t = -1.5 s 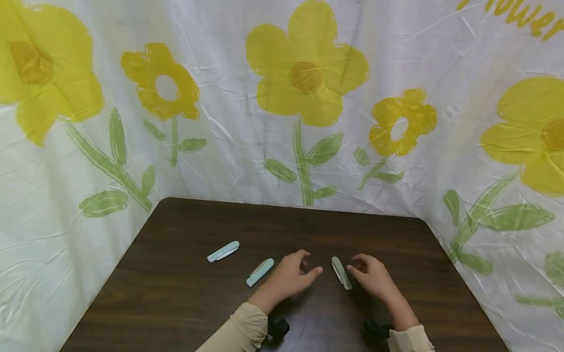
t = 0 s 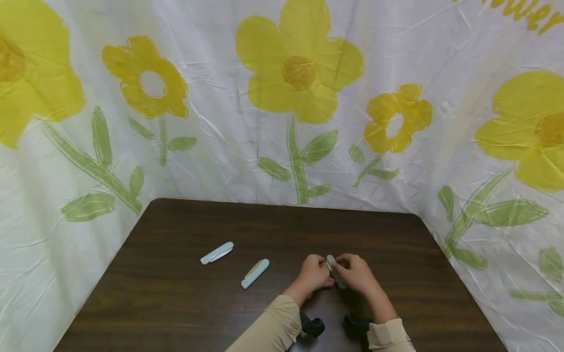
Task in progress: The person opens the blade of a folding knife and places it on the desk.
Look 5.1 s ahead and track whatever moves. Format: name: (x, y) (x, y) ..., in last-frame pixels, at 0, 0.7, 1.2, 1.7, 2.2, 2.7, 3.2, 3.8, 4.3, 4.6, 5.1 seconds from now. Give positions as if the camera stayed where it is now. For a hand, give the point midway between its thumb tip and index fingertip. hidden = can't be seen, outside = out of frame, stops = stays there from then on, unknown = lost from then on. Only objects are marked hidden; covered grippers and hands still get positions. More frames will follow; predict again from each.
olive green folding knife: (336, 272) (336, 274) (331, 271) (322, 269) (314, 269) (312, 265) (314, 259) (315, 251) (316, 252) (317, 252) (314, 247)
left hand: (324, 262) (324, 267) (322, 263) (315, 261) (307, 259) (302, 254) (294, 245) (287, 237) (289, 237) (289, 237) (283, 233)
right hand: (330, 264) (331, 264) (326, 259) (318, 257) (311, 257) (310, 253) (319, 246) (326, 242) stops

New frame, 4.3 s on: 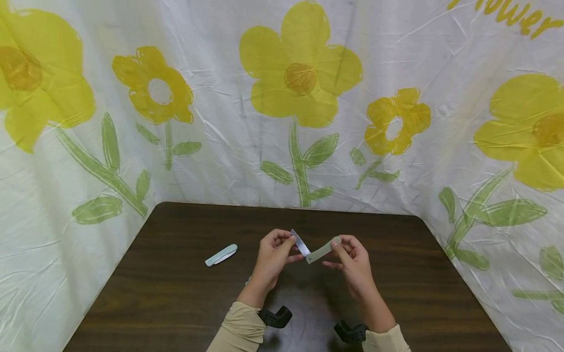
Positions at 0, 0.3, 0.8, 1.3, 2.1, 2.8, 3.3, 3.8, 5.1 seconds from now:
olive green folding knife: (319, 253) (321, 254) (318, 248) (310, 241) (311, 248) (312, 251) (316, 254) (324, 265) (325, 299)
left hand: (292, 238) (292, 238) (286, 234) (276, 227) (273, 227) (274, 227) (276, 229) (279, 248) (278, 286)
right hand: (330, 241) (330, 241) (330, 240) (327, 244) (325, 250) (325, 252) (324, 258) (330, 269) (334, 295)

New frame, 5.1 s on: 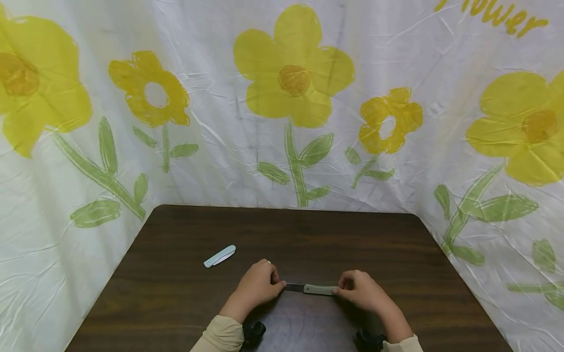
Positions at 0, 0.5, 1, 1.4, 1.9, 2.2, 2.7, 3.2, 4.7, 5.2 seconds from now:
olive green folding knife: (316, 289) (314, 288) (296, 281) stops
light blue folding knife: hidden (264, 269) (261, 269) (262, 269) (266, 270) (272, 266) (283, 263) (285, 266) (291, 258) (294, 259)
left hand: (276, 286) (265, 273) (258, 270) (259, 272) (261, 270) (267, 261) (276, 257) (280, 256) (266, 246) (270, 246)
right hand: (332, 293) (329, 289) (303, 278) (284, 277) (277, 270) (278, 260) (281, 252) (282, 252) (298, 245) (298, 245)

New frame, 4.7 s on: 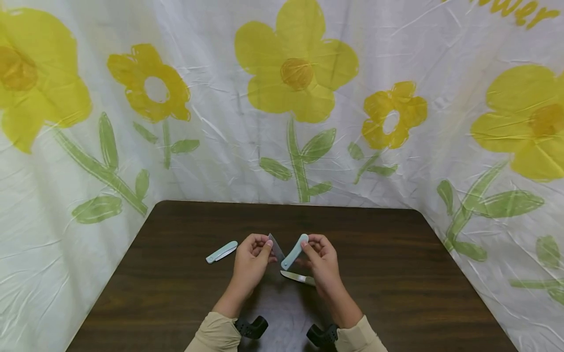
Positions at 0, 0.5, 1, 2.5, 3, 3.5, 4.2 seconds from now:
light blue folding knife: (293, 254) (298, 257) (302, 259) (305, 242) (305, 237) stops
left hand: (268, 243) (272, 243) (272, 244) (256, 226) (257, 224) (258, 229) (261, 228)
right hand: (300, 241) (300, 241) (300, 242) (310, 236) (311, 236) (312, 235) (315, 230)

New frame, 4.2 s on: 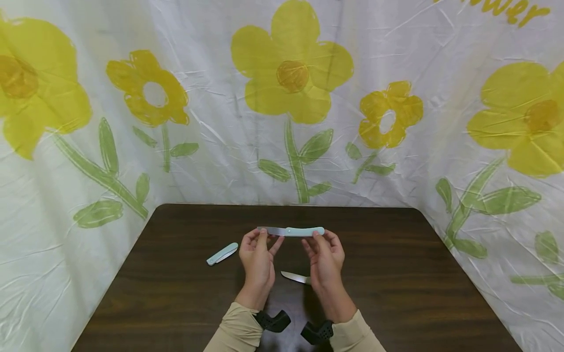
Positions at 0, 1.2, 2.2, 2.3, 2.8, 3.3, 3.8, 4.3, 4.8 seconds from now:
light blue folding knife: (298, 232) (294, 241) (305, 261) (305, 262) (310, 262) (319, 261) stops
light blue folding knife: (222, 253) (222, 253) (222, 253) (222, 253) (222, 253) (229, 250) (234, 253) (252, 253) (272, 244)
left hand: (260, 229) (264, 236) (271, 264) (271, 265) (251, 253) (225, 246) (230, 254) (250, 250) (268, 242)
right hand: (313, 230) (311, 249) (321, 268) (322, 268) (324, 266) (295, 255) (268, 260) (264, 252) (273, 240)

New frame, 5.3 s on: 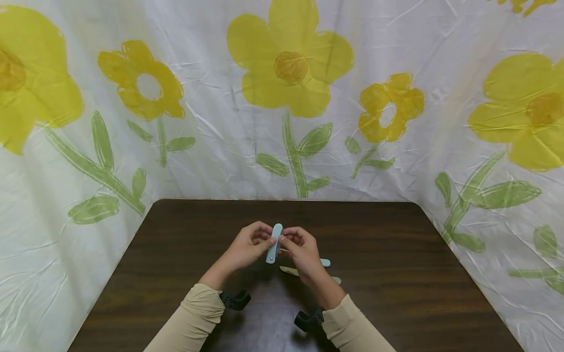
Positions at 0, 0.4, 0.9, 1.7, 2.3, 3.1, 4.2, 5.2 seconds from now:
light blue folding knife: (274, 243) (277, 242) (281, 241) (283, 231) (286, 229) (290, 214) (293, 210) (285, 209)
left hand: (271, 237) (272, 236) (278, 233) (276, 221) (276, 216) (272, 204) (271, 203) (265, 206)
right hand: (276, 236) (280, 235) (285, 232) (300, 222) (300, 218) (314, 207) (328, 205) (321, 216)

